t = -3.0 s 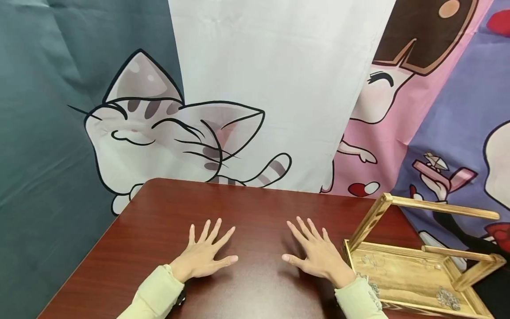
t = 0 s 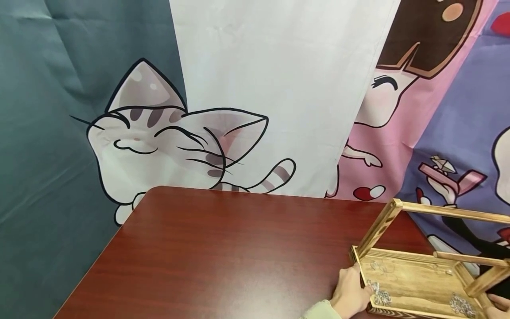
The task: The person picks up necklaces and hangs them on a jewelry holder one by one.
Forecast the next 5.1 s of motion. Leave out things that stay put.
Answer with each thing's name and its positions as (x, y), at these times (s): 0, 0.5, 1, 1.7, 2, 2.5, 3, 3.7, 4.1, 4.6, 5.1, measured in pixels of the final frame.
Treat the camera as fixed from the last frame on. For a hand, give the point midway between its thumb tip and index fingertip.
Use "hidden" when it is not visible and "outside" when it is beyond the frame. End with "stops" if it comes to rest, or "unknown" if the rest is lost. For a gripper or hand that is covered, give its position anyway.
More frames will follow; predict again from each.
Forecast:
wooden jewelry holder: (422, 273) (408, 269) (373, 255) (317, 245) (298, 241) (287, 238) stops
left hand: (371, 282) (356, 279) (322, 264) (264, 249) (246, 247) (236, 245) stops

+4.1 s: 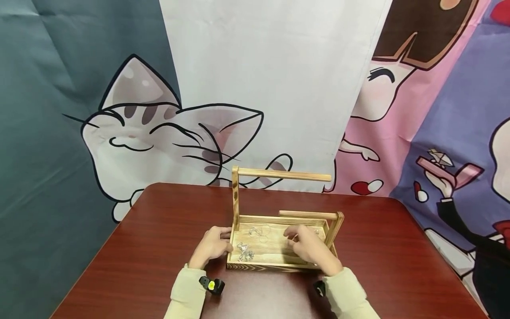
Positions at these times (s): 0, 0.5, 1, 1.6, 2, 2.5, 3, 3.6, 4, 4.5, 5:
thin delicate necklace: (255, 231) (255, 231) (255, 231) (255, 231) (255, 233) (255, 233) (255, 231) (256, 224) (257, 215) (261, 205) (274, 203)
right hand: (286, 241) (266, 236) (264, 237) (266, 240) (265, 243) (262, 237) (256, 228) (255, 210) (260, 194) (267, 181) (279, 177)

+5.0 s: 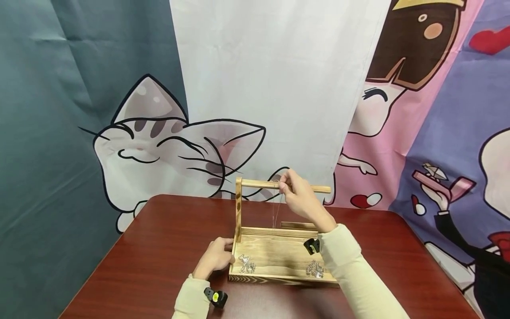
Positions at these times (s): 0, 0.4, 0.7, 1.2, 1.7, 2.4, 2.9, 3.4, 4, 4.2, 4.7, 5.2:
thin delicate necklace: (277, 211) (290, 206) (304, 204) (320, 201) (330, 202) (321, 201) (309, 200) (285, 197) (266, 199) (261, 200) (250, 201) (250, 204)
right hand: (281, 185) (299, 182) (312, 181) (331, 179) (343, 179) (333, 178) (318, 177) (297, 174) (273, 175) (265, 176) (253, 177) (251, 181)

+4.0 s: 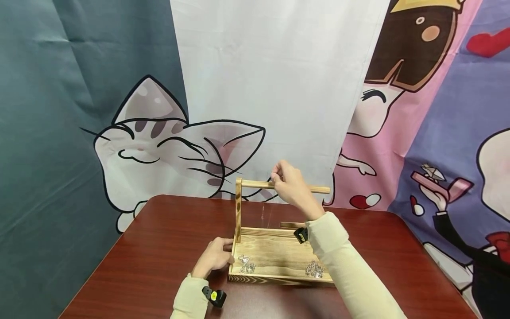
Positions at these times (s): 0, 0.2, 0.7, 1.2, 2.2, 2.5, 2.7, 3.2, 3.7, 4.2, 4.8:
thin delicate necklace: (265, 199) (261, 200) (250, 201) (249, 204) stops
right hand: (272, 176) (265, 176) (253, 177) (250, 181) (252, 202) (257, 218) (262, 236) (290, 255) (310, 256) (312, 266) (313, 267)

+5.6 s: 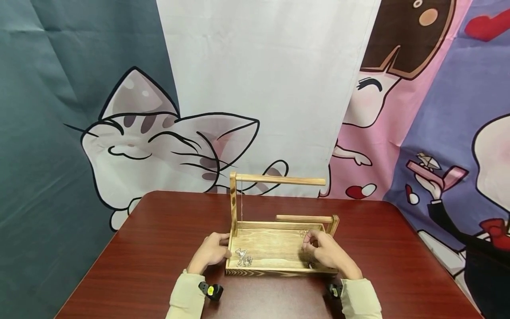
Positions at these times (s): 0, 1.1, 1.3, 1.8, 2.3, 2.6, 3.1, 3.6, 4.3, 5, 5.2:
silver chain necklace: (307, 255) (305, 246) (305, 243) (303, 236) (289, 223) (286, 219) (275, 216) (269, 208) (280, 207) (302, 207) (309, 207)
right hand: (304, 248) (307, 225) (307, 220) (304, 205) (296, 190) (289, 183) (279, 179) (271, 174) (281, 173) (307, 172) (314, 172)

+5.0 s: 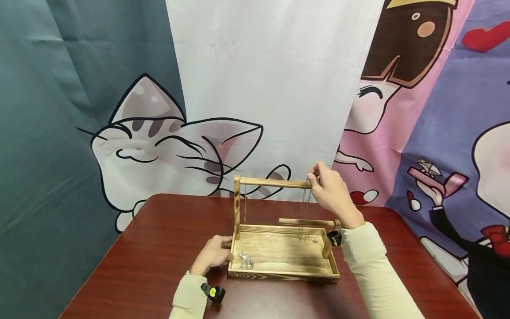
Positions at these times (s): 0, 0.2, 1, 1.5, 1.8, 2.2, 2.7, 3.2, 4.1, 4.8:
silver chain necklace: (304, 209) (311, 209) (331, 206) (323, 205) (322, 206) (314, 205) (303, 205) (282, 204) (261, 205) (253, 204)
right hand: (309, 175) (316, 175) (339, 172) (333, 171) (332, 171) (325, 171) (309, 171) (290, 170) (263, 171) (254, 170)

